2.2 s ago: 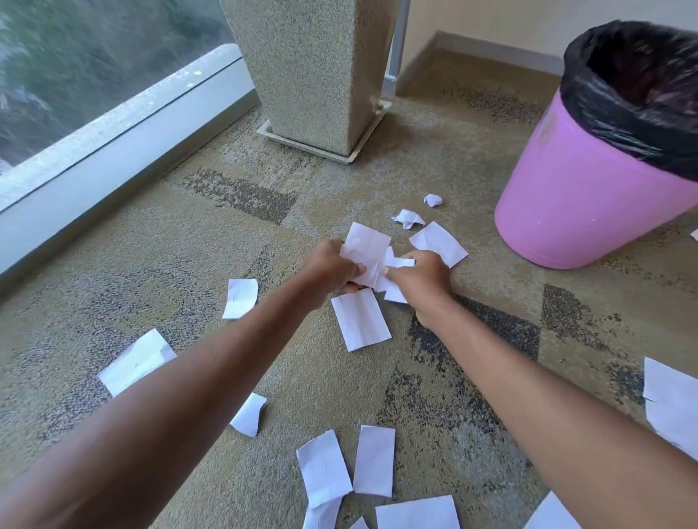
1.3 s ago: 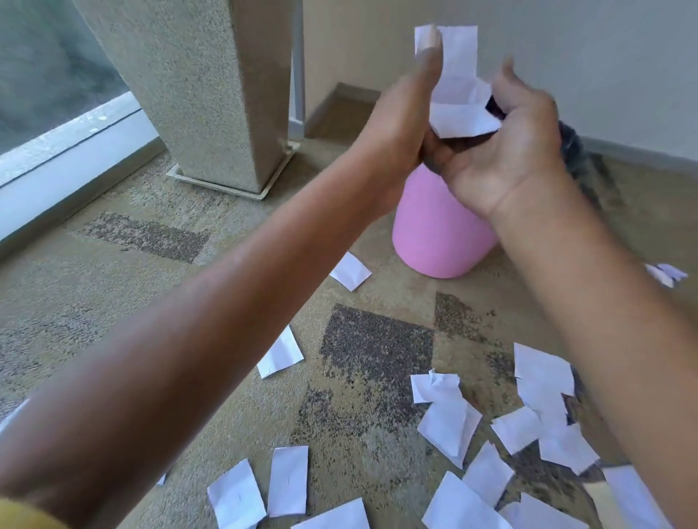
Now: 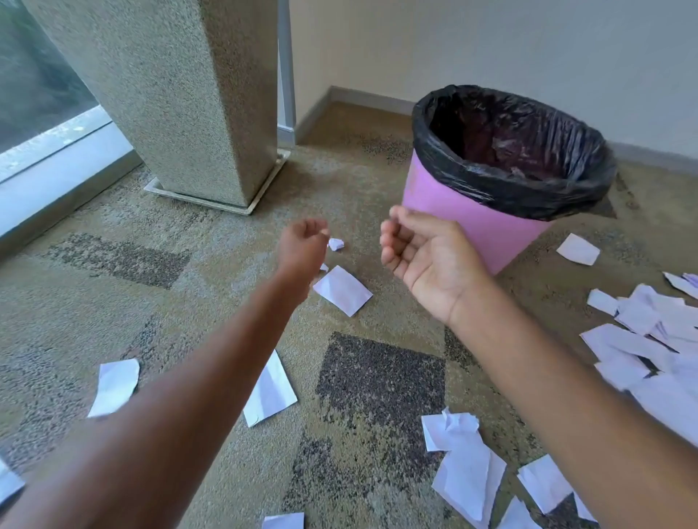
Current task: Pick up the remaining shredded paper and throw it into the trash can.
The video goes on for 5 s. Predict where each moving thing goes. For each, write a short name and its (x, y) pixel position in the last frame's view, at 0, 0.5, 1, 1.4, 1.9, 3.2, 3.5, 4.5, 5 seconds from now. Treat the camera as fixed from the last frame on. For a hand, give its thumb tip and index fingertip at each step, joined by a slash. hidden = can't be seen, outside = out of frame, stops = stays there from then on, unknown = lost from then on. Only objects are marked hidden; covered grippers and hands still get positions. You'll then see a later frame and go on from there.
white paper rectangle: (342, 290) (340, 289) (337, 283) (333, 282) (337, 301) (528, 122) hidden hidden hidden
crumpled white paper scrap: (324, 267) (318, 274) (317, 268) (317, 266) (317, 267) (508, 100) hidden hidden hidden
white paper rectangle: (269, 390) (269, 390) (269, 390) (269, 390) (269, 390) (269, 390) (269, 390) (269, 390) (244, 382)
left hand: (322, 235)/(324, 228) (310, 280)/(316, 269) (310, 265)/(308, 271) (310, 266)/(310, 271) (310, 267)/(307, 273) outside/(558, 71) (485, 14)/(502, 100) (142, 319)/(134, 333) (134, 387)/(87, 371)
right hand: (395, 222)/(390, 217) (338, 293)/(355, 281) (328, 275)/(336, 236) (324, 270)/(325, 245) (325, 301)/(335, 278) (548, 78)/(542, 64) (574, 82)/(565, 100) (272, 305)/(265, 303) (230, 420)/(263, 347)

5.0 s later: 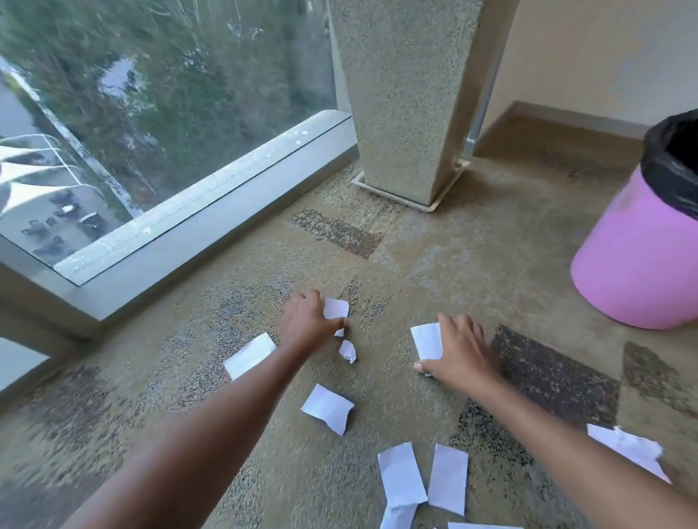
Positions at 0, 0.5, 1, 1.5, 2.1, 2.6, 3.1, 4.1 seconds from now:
white paper rectangle: (428, 341) (412, 334) (344, 338) (344, 348) (469, 275) outside hidden hidden
curled white paper slip: (336, 310) (328, 306) (261, 352) (260, 352) (432, 268) outside hidden hidden
long white paper piece: (250, 357) (250, 357) (262, 366) (258, 372) (438, 282) outside hidden hidden
left hand: (348, 321)/(319, 303) (324, 311)/(323, 307) (268, 363)/(258, 348) (266, 365)/(260, 358) (425, 259)/(421, 243) (623, 159)/(607, 188) (594, 206)/(597, 237) (342, 436)/(339, 391)
right hand: (413, 366)/(441, 320) (424, 357)/(418, 324) (335, 352)/(352, 339) (345, 361)/(355, 350) (434, 245)/(420, 252) outside outside (467, 395)/(468, 403)

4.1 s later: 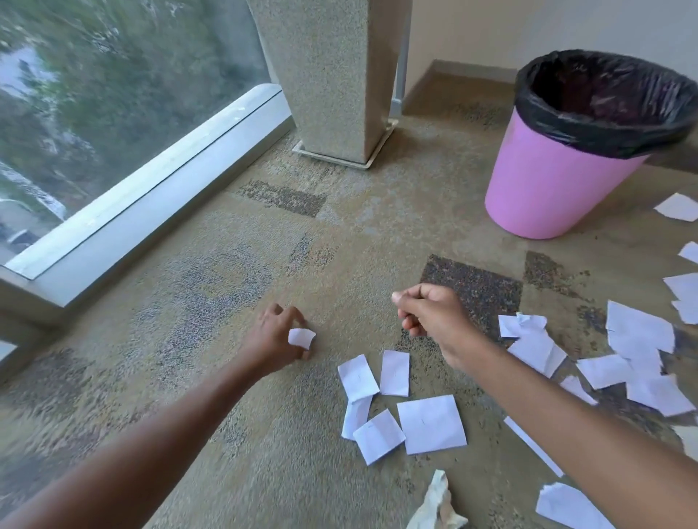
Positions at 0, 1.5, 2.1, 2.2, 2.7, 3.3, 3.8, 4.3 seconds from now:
bent white paper scrap: (301, 338) (354, 330) hidden hidden hidden hidden hidden hidden
white paper slip: (358, 377) (375, 350) (553, 157) (601, 95) hidden hidden hidden hidden
white paper slip: (395, 373) (427, 354) (584, 144) (629, 89) hidden hidden hidden hidden
narrow white paper scrap: (356, 417) (356, 417) (356, 417) (356, 417) (356, 417) (356, 417) (361, 402) (363, 406)
large white paper square: (431, 423) (431, 423) (431, 423) (431, 423) (431, 423) (431, 423) (414, 424) (424, 416)
left hand: (306, 361)/(300, 327) (374, 336)/(370, 338) (564, 117)/(560, 151) (618, 37)/(608, 93) outside/(620, 66) (406, 321)/(392, 326) (370, 404)/(359, 398) (383, 407)/(359, 402)
right hand: (397, 300)/(400, 308) (421, 355)/(425, 348) (584, 144)/(583, 132) (635, 83)/(638, 72) (682, 64)/(680, 63) (503, 306)/(505, 308) (437, 447)/(424, 394) (440, 439)/(428, 393)

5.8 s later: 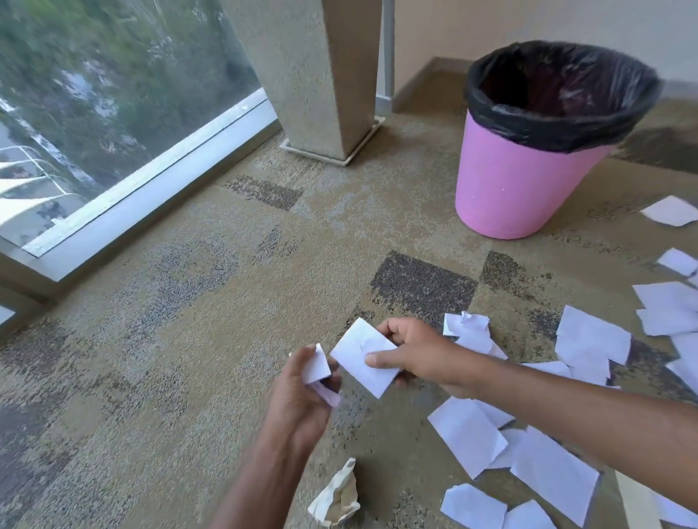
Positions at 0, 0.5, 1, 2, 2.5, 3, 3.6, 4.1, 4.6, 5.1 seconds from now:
narrow white paper scrap: (325, 393) (458, 139) hidden hidden hidden hidden hidden hidden hidden hidden
small white paper square: (316, 365) (475, 135) hidden hidden hidden hidden hidden hidden hidden hidden
large white paper square: (366, 357) (487, 147) hidden hidden hidden hidden hidden hidden hidden hidden
crumpled beige paper: (335, 496) hidden hidden (334, 502) (343, 478) hidden hidden hidden (558, 273) (596, 65)
small wrinkled white scrap: (474, 322) (474, 322) (474, 322) (474, 322) (474, 322) (474, 322) (481, 325) (478, 309) (594, 244) (591, 31)
overlapping white paper sheets: (683, 479) (683, 479) (683, 479) (683, 479) (683, 479) (683, 479) (668, 478) (693, 499) outside (651, 80)
left hand: (322, 349)/(322, 352) (449, 92)/(487, 102) outside/(526, 60) (392, 484)/(339, 448) (353, 484)/(355, 453) (451, 355)/(458, 324) (495, 346)/(478, 309) (491, 311)/(482, 305) (598, 221)/(589, 248) outside/(610, 35)
right hand: (369, 359)/(372, 348) (496, 134)/(489, 141) outside/(640, 46) (485, 263)/(484, 257) (501, 297)/(498, 289) (573, 318)/(569, 310) outside/(669, 440) outside outside (694, 63)/outside

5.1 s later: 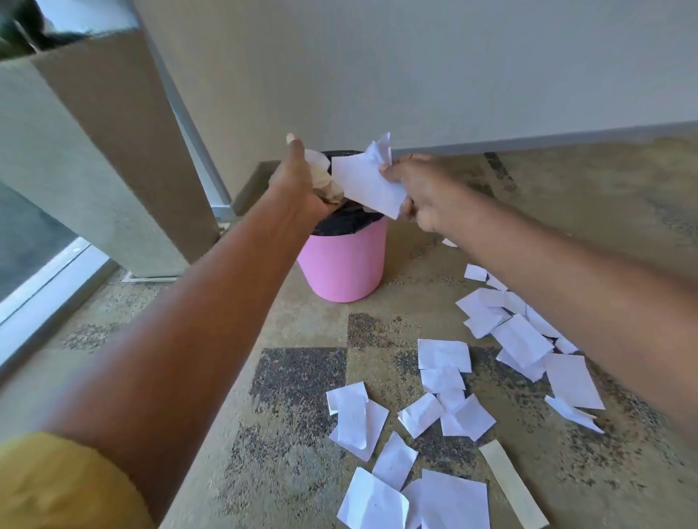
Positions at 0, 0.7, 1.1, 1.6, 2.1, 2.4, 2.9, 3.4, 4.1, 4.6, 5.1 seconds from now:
bunch of white paper slips: (357, 421) (357, 421) (357, 421) (369, 413) (369, 416) (365, 414) (365, 416) (357, 340) (328, 186) hidden hidden
creased white paper scrap: (421, 414) (421, 414) (421, 414) (421, 414) (409, 423) (410, 425) (406, 421) (410, 361) (358, 188) hidden hidden
left hand: (294, 135)/(327, 161) (298, 168)/(323, 185) (367, 340)/(360, 345) (378, 444)/(350, 374) (361, 427)/(351, 393) (353, 426)/(345, 399) (354, 427)/(348, 402) (361, 347)/(348, 341) (315, 161)/(332, 178) (315, 175)/(312, 191) (362, 320)/(365, 322)
right hand: (381, 170)/(394, 171) (374, 196)/(371, 197) (417, 314)/(411, 311) (411, 392)/(410, 384) (426, 423)/(403, 407) (433, 413)/(402, 407) (442, 420)/(406, 409) (396, 352)/(387, 338) (346, 161)/(339, 175) (354, 180)/(357, 185) (387, 337)/(385, 332)

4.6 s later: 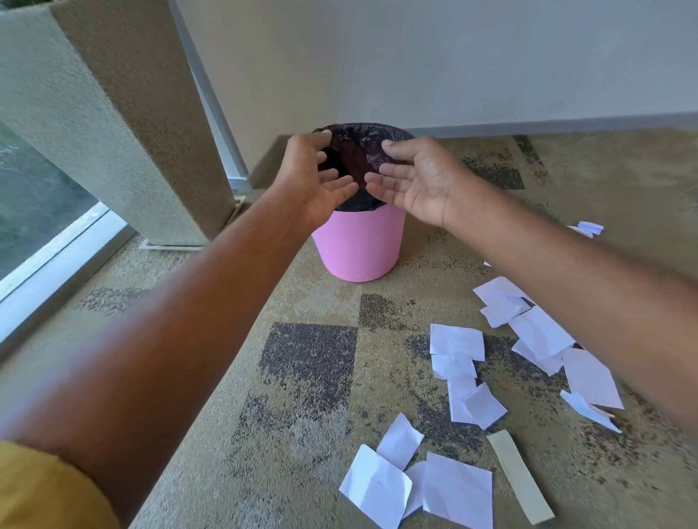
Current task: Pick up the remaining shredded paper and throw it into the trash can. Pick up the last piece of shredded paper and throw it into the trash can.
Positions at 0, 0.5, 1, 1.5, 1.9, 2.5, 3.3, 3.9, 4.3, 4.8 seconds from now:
bunch of white paper pieces: (378, 481) (378, 481) (395, 489) (398, 504) (402, 493) (406, 477) (408, 458) (415, 454) (416, 448) (387, 375)
large white paper rectangle: (458, 491) (458, 491) (458, 491) (455, 499) (459, 498) outside hidden hidden outside (445, 393)
white paper square: outside outside outside outside outside outside outside outside outside (409, 370)
white paper with clipped corner: outside outside outside outside outside (396, 527) (399, 502) (403, 493) (403, 483) hidden
left hand: (338, 144)/(333, 162) (378, 300)/(381, 303) outside/(413, 444) outside/(406, 486) outside/(401, 484) (395, 513)/(400, 453) (406, 471)/(396, 453) (410, 466)/(403, 449) (412, 457)/(405, 443) (390, 371)/(380, 373)
right hand: (380, 151)/(381, 158) (403, 319)/(401, 314) (452, 481)/(434, 436) (457, 519)/(436, 455) (449, 497)/(442, 463) outside/(439, 521) outside outside outside (418, 381)/(417, 362)

